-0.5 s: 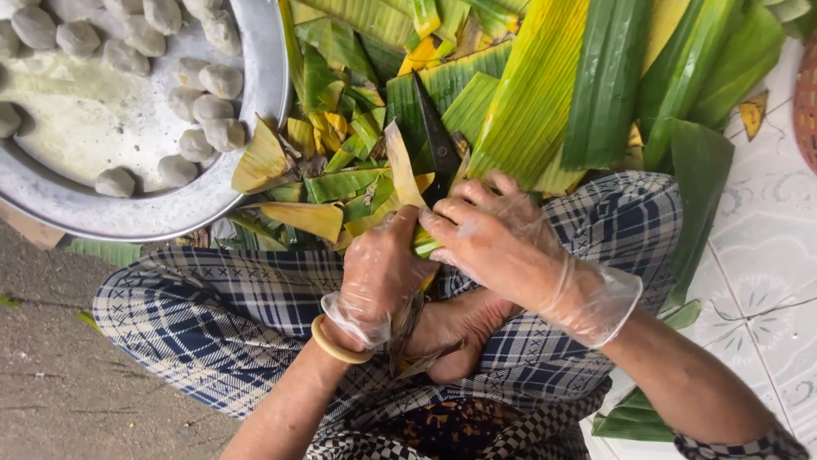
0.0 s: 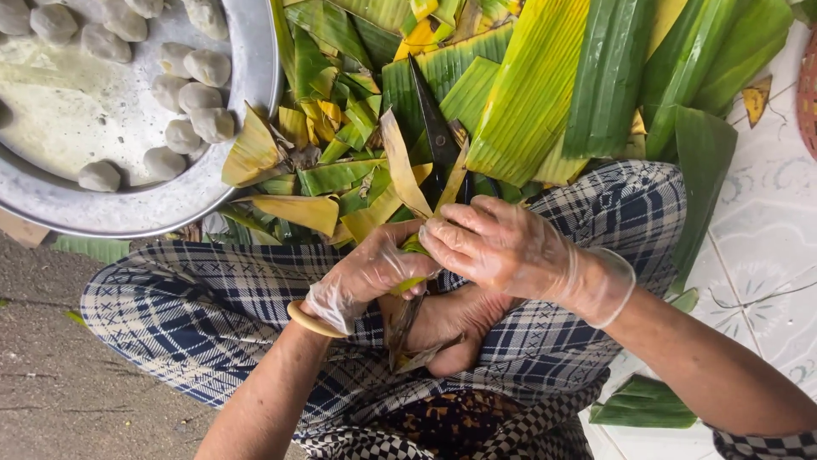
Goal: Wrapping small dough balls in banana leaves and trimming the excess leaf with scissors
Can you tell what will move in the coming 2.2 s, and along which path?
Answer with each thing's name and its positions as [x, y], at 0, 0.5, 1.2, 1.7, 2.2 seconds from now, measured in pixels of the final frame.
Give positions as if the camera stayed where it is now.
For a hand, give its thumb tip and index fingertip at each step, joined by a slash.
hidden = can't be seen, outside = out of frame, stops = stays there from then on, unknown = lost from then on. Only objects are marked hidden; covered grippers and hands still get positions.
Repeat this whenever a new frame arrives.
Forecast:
small green banana leaf parcel: [412, 259] [409, 265] [428, 230] [418, 233] [430, 217]
left hand: [436, 270]/[444, 243] [408, 219]/[433, 207] [412, 239]/[407, 197] [426, 256]/[417, 203] [412, 228]/[419, 192]
right hand: [443, 254]/[429, 239] [431, 249]/[418, 229] [438, 254]/[437, 202] [433, 248]/[427, 208] [444, 232]/[445, 184]

